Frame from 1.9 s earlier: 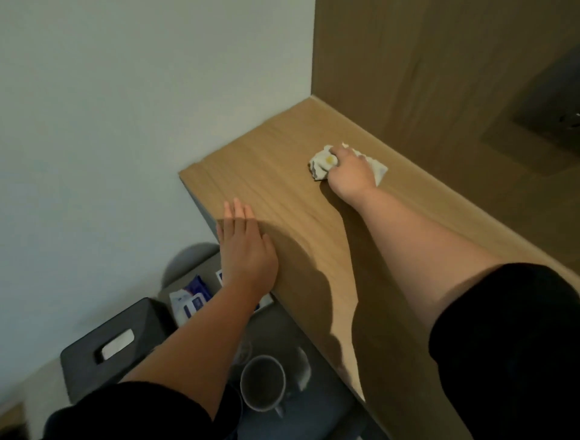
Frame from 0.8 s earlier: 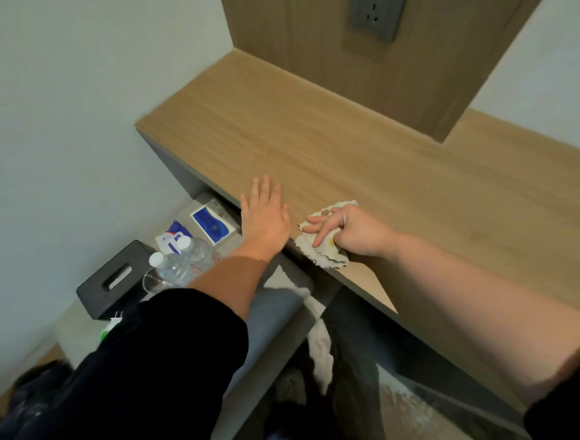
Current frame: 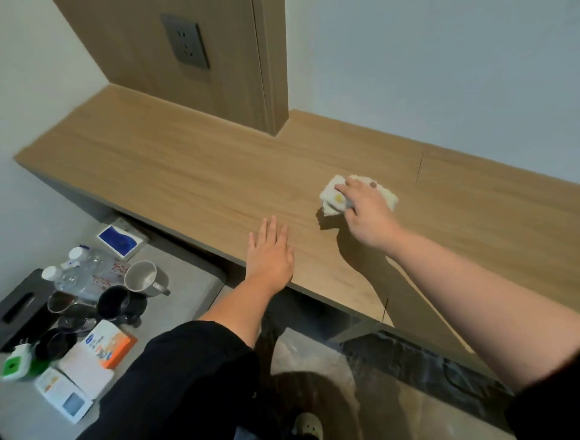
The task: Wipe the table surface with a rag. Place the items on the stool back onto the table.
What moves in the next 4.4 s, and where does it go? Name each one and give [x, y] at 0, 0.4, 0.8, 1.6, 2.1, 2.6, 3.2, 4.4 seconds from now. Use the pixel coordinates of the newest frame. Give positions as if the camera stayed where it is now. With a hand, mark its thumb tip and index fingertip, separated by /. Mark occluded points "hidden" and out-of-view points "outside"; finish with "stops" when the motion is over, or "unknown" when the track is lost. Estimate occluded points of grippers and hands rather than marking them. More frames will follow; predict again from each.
white polka-dot rag: [355, 195] [359, 207] [350, 209] stops
black mug: [121, 305] [121, 305] [121, 305] [121, 305] [122, 297] [82, 278] [71, 204] outside
white mug: [143, 279] [143, 279] [143, 279] [143, 279] [140, 279] [110, 263] [112, 198] outside
left hand: [289, 243]/[282, 218] [275, 244]/[268, 213] [159, 274]/[144, 242] [129, 308]/[114, 283] [135, 310]/[121, 282] [98, 294]/[87, 257] [95, 227]/[97, 163] outside
right hand: [350, 206]/[339, 187] [313, 223]/[313, 195] [182, 254]/[180, 223] [138, 290]/[133, 254] [142, 296]/[133, 265] [116, 283]/[107, 243] [111, 218]/[123, 158] outside

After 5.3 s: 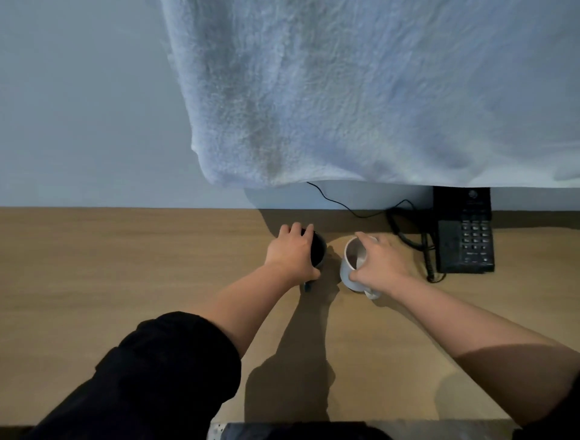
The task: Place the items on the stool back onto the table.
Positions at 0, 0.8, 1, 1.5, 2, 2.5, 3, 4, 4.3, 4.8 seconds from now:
black mug: [313, 252] [354, 235] [349, 238] [355, 217] [354, 209] stops
white mug: [359, 263] [397, 246] [397, 246] [397, 216] stops
left hand: [318, 269]/[309, 219] [375, 247]/[350, 212] [364, 254]/[334, 228] [367, 231]/[342, 220] [362, 222]/[351, 207] [363, 225]/[344, 210] [274, 264]/[263, 226] outside outside outside
right hand: [350, 273]/[358, 231] [394, 261]/[414, 221] [392, 261]/[414, 226] [394, 225]/[414, 213] [391, 220]/[404, 215] [391, 219]/[412, 197] [290, 258]/[298, 219] outside outside outside

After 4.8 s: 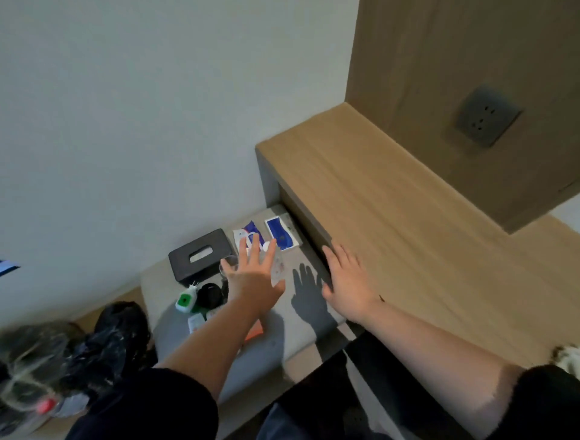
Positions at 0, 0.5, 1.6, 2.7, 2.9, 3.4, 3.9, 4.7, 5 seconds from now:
water bottle with white cap: [254, 270] [250, 263] [261, 233] outside outside outside hidden hidden hidden
water bottle with white cap: [274, 262] [268, 253] [284, 237] outside outside hidden hidden hidden hidden
left hand: [283, 275]/[272, 236] [247, 269]/[249, 252] [269, 239]/[265, 216] outside outside unknown
right hand: [322, 281]/[325, 242] [266, 264]/[284, 239] [277, 238]/[294, 224] outside outside unknown

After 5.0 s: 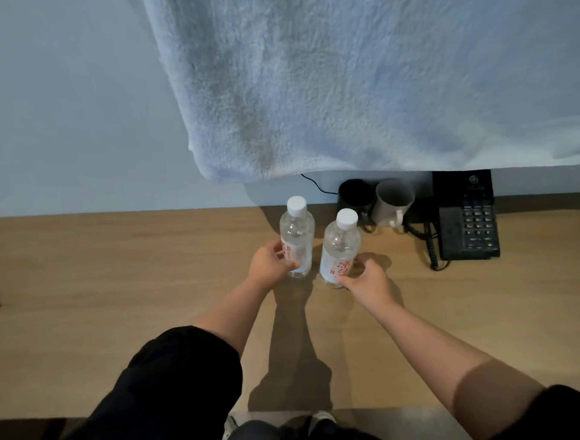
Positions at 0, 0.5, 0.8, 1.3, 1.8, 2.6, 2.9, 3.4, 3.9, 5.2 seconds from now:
water bottle with white cap: [296, 238] [302, 215] [304, 206] [302, 198] [301, 197] [300, 198] [300, 198] hidden hidden hidden
water bottle with white cap: [340, 249] [333, 216] [333, 204] [328, 197] [325, 194] [325, 196] [325, 196] hidden hidden hidden
left hand: [299, 265]/[292, 246] [304, 242]/[294, 229] [297, 227]/[290, 224] [291, 211]/[296, 207] [286, 204]/[290, 205] [257, 246]/[249, 217] [182, 272]/[171, 238] outside outside outside
right hand: [336, 277]/[351, 259] [327, 245]/[343, 239] [330, 224]/[334, 226] [331, 208]/[329, 209] [326, 193]/[328, 198] [276, 229]/[285, 209] [199, 252]/[208, 218] outside outside outside

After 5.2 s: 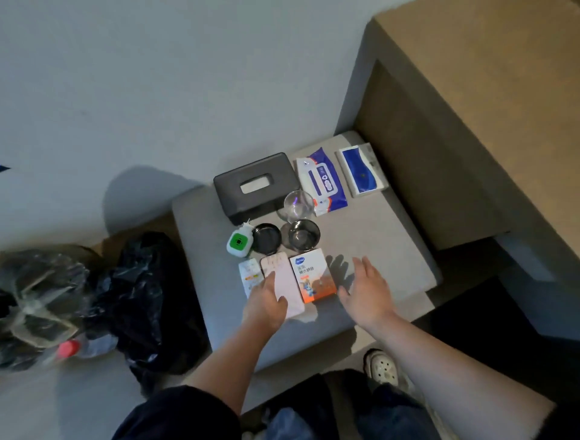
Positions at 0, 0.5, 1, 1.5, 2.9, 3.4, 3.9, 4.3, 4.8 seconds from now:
clear glass cup: [298, 206] [298, 206] [298, 206] [303, 207] [322, 202] [456, 148] outside hidden hidden
dark tinted glass cup: [303, 235] [303, 235] [303, 235] [302, 237] [345, 206] [500, 168] outside hidden hidden
left hand: [281, 295]/[271, 270] [280, 286]/[269, 264] [288, 296]/[269, 251] [285, 225]/[301, 189] [314, 214]/[330, 180] [449, 174]/[492, 97] outside unknown
right hand: [339, 282]/[356, 253] [301, 288]/[326, 271] [307, 289]/[329, 269] [292, 250]/[317, 216] [333, 220]/[349, 193] [486, 198]/[510, 128] outside unknown

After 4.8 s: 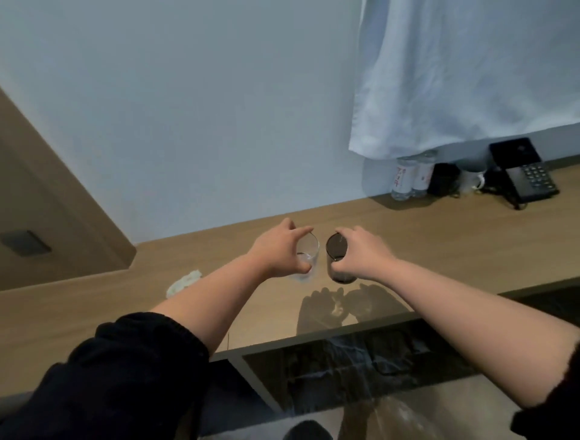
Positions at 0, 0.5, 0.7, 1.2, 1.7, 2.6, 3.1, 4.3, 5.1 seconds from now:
clear glass cup: [306, 254] [354, 223] [370, 214] [417, 208] [453, 204] [461, 197] [447, 196] [453, 196] [458, 194]
dark tinted glass cup: [340, 257] [388, 222] [399, 212] [451, 209] [488, 202] [482, 194] [471, 198] [486, 193] [478, 190]
left hand: [309, 263]/[312, 222] [362, 221]/[360, 195] [377, 210]/[374, 187] [428, 201]/[418, 182] [469, 200]/[451, 184] [478, 196]/[460, 179] [465, 194]/[449, 181] [473, 194]/[453, 180] [478, 193]/[455, 180]
right hand: [331, 263]/[335, 227] [381, 224]/[385, 199] [396, 214]/[396, 189] [449, 209]/[453, 194] [489, 201]/[489, 185] [486, 195]/[489, 179] [478, 198]/[476, 182] [491, 192]/[494, 179] [481, 192]/[484, 176]

